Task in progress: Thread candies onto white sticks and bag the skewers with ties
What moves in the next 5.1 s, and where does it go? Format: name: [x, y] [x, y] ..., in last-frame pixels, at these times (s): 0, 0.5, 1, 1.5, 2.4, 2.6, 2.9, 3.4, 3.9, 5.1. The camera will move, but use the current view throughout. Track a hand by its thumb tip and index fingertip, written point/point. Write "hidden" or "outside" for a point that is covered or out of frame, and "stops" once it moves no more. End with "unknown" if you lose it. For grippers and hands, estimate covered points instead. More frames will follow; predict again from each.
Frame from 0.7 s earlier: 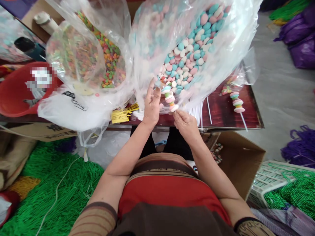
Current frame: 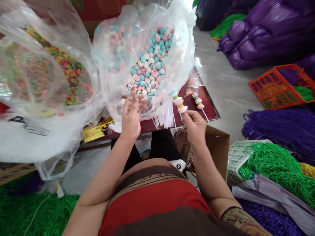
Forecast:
candy skewer with pink base: [179, 103] [192, 101] [187, 101] stops
white stick: [178, 112] [178, 112] [176, 120] [174, 131] [153, 122] [151, 114] [153, 119] [154, 122] [149, 109] [147, 119]
blue and white marshmallow pair: [174, 93] [188, 95] stops
blue and white marshmallow pair: hidden hidden hidden hidden hidden hidden hidden hidden [136, 104] [133, 115]
left hand: [135, 96]/[138, 94] [127, 99]/[128, 98] [124, 102]/[126, 100] [144, 111]/[148, 109] [133, 104]/[137, 104] [122, 103]/[127, 103] [127, 100]/[130, 102] [129, 102]/[132, 100] [134, 105]/[132, 105] [137, 113]/[136, 115]
right hand: [182, 112]/[181, 114] [191, 110]/[190, 104] unknown

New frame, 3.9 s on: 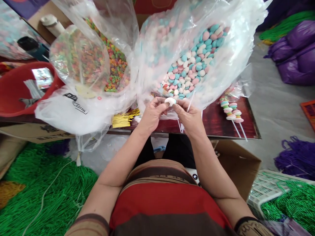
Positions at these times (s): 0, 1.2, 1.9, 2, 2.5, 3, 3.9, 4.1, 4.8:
white stick: [188, 110] [185, 120] [174, 126] [171, 129] [171, 128] [178, 133] [184, 117] [186, 118] [187, 120]
blue and white marshmallow pair: [170, 102] [165, 112] [162, 111] [162, 111] [164, 112] [169, 116] [183, 115] [186, 116] [187, 117]
left hand: [168, 102]/[165, 102] [170, 111]/[166, 112] [165, 112]/[160, 109] [164, 112]/[160, 110] [166, 114]/[163, 112] [173, 118]/[172, 117] [171, 87]/[173, 88] [165, 87]/[168, 88] [160, 89]/[160, 92]
right hand: [172, 103]/[172, 103] [175, 118]/[176, 114] [172, 128]/[165, 125] [168, 131]/[162, 125] [171, 131]/[162, 125] [173, 128]/[166, 127] [182, 117]/[177, 122] [185, 117]/[179, 123] [186, 120]/[179, 125]

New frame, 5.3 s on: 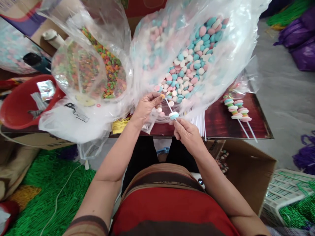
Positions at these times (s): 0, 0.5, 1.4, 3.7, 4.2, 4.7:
white stick: [175, 118] [176, 121] [173, 124] [185, 107] [179, 118] [173, 128]
blue and white marshmallow pair: [174, 115] [174, 116] [172, 122] [185, 104] [178, 115] [172, 125]
orange gummy candy: [162, 96] [169, 106] [169, 118] [185, 99] [177, 110] [169, 121]
blue and white marshmallow pair: hidden hidden hidden [168, 108] [163, 109] [162, 105]
left hand: [165, 95]/[162, 97] [169, 108]/[170, 107] [162, 102]/[162, 103] [172, 105]/[170, 106] [166, 106]/[164, 105] [162, 104]/[162, 101]
right hand: [173, 120]/[168, 125] [173, 119]/[167, 124] [171, 126]/[166, 130] [173, 107]/[171, 109] unknown

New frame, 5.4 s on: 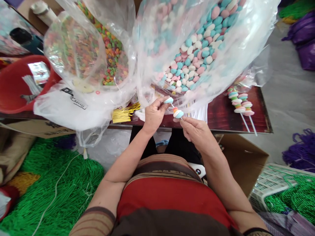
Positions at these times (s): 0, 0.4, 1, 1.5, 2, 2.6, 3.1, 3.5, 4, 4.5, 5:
white stick: [180, 117] [179, 116] [202, 106] [202, 107] [198, 107] [197, 108] [184, 111] [183, 114] stops
blue and white marshmallow pair: [179, 114] [178, 114] [202, 104] [202, 104] [199, 105] [197, 105] [184, 108] [182, 112] stops
orange gummy candy: [175, 110] [177, 110] [203, 99] [202, 99] [199, 100] [197, 101] [183, 104] [180, 107] stops
blue and white marshmallow pair: [168, 100] [177, 106] [204, 93] [204, 93] [200, 95] [198, 95] [182, 100] [178, 103] [181, 102] [179, 105] [178, 104]
yellow-green gummy candy: hidden hidden hidden hidden hidden hidden [173, 84] [172, 90] [176, 91] [174, 96] [174, 97]
left hand: [171, 103]/[171, 98] [177, 110]/[181, 104] [176, 91]/[174, 95] [175, 81]/[175, 82] [178, 82]/[180, 83] [176, 86]/[177, 87] [173, 82]/[170, 82] [173, 90]/[169, 89] [175, 93]/[172, 92] [172, 96]/[171, 95] [171, 98]/[172, 97]
right hand: [178, 119]/[171, 122] [174, 116]/[174, 125] [198, 105]/[192, 108] [199, 105]/[190, 110] [196, 106]/[189, 111] [194, 107]/[187, 111] [183, 111]/[176, 114] [181, 114]/[174, 119] stops

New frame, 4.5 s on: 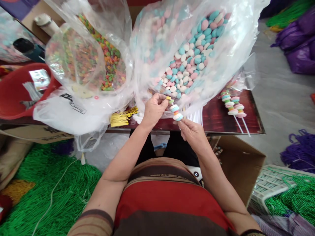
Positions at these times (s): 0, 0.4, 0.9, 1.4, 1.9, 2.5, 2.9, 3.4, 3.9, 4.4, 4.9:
white stick: [179, 119] [178, 118] [175, 117] [173, 120] [193, 110] [197, 84] [186, 84] [183, 93] [185, 95] [176, 119] [178, 122]
blue and white marshmallow pair: [178, 117] [177, 116] [174, 114] [173, 119] [192, 108] [197, 82] [185, 82] [183, 91] [184, 93] [175, 118] [177, 121]
orange gummy candy: [176, 113] [175, 112] [172, 110] [182, 107] [193, 103] [197, 77] [183, 79] [182, 86] [184, 88] [173, 113] [175, 117]
blue and white marshmallow pair: [174, 108] [174, 108] [170, 106] [171, 111] [193, 99] [196, 72] [181, 77] [182, 81] [184, 83] [172, 109] [173, 113]
yellow-green gummy candy: [169, 100] [170, 101] [167, 102] [179, 98] [193, 93] [195, 66] [178, 73] [182, 74] [184, 76] [170, 103] [170, 108]
white and pink marshmallow pair: hidden hidden hidden hidden hidden hidden [165, 96] [171, 100] [173, 103] [164, 100] [166, 101]
left hand: [168, 100]/[166, 99] [167, 102]/[168, 101] [165, 92]/[169, 95] [168, 102]/[172, 110] [168, 87]/[172, 86] [171, 87]/[172, 88] [165, 92]/[162, 93] [170, 92]/[171, 99] [178, 104]/[176, 100] [167, 97]/[165, 98] [169, 100]/[165, 99]
right hand: [177, 119]/[171, 123] [176, 118]/[170, 122] [172, 117]/[168, 121] [172, 120]/[172, 130] [188, 113]/[189, 115] [190, 87]/[189, 94] [184, 89]/[183, 87] [172, 100]/[175, 100] [174, 101]/[174, 100] [175, 122]/[169, 124] [178, 125]/[172, 131]

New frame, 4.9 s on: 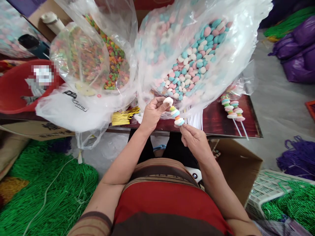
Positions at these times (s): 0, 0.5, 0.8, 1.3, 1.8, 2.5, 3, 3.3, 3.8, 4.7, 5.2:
white stick: [180, 123] [175, 123] [175, 120] [175, 122] [182, 120] [220, 116] [212, 116] [220, 117] [224, 116] stops
white stick: hidden hidden hidden hidden hidden hidden hidden hidden [192, 127] [191, 123] [197, 121]
blue and white marshmallow pair: [179, 121] [174, 121] [174, 119] [177, 122] [182, 119] [220, 115] [212, 116] [220, 116] [224, 115] stops
orange gummy candy: [177, 117] [174, 117] [172, 115] [176, 115] [180, 116] [220, 112] [211, 112] [219, 113] [224, 112] stops
blue and white marshmallow pair: [175, 113] [173, 113] [171, 112] [176, 114] [179, 111] [219, 109] [210, 109] [219, 110] [224, 109] stops
yellow-green gummy candy: [173, 109] [172, 108] [168, 107] [172, 107] [176, 107] [218, 106] [209, 106] [218, 106] [223, 105] stops
white and pink marshmallow pair: [168, 102] [171, 102] [166, 102] [170, 104] [174, 100] [218, 103] [209, 104] [217, 102] [222, 102] stops
left hand: [172, 100]/[167, 100] [174, 105]/[171, 101] [167, 91]/[164, 99] [176, 98]/[174, 105] [180, 91]/[181, 95] [171, 108]/[173, 105] [169, 111]/[172, 109] [170, 112]/[173, 109] [186, 115]/[187, 116] [189, 103]/[188, 105] [174, 85]/[169, 87]
right hand: [179, 126]/[173, 131] [173, 125]/[167, 129] [174, 123]/[171, 125] [174, 122]/[172, 130] [181, 122]/[177, 125] [218, 121]/[217, 116] [208, 121]/[207, 123] [217, 122]/[213, 122] [197, 132]/[191, 130] [190, 114]/[181, 120] [195, 112]/[189, 117]

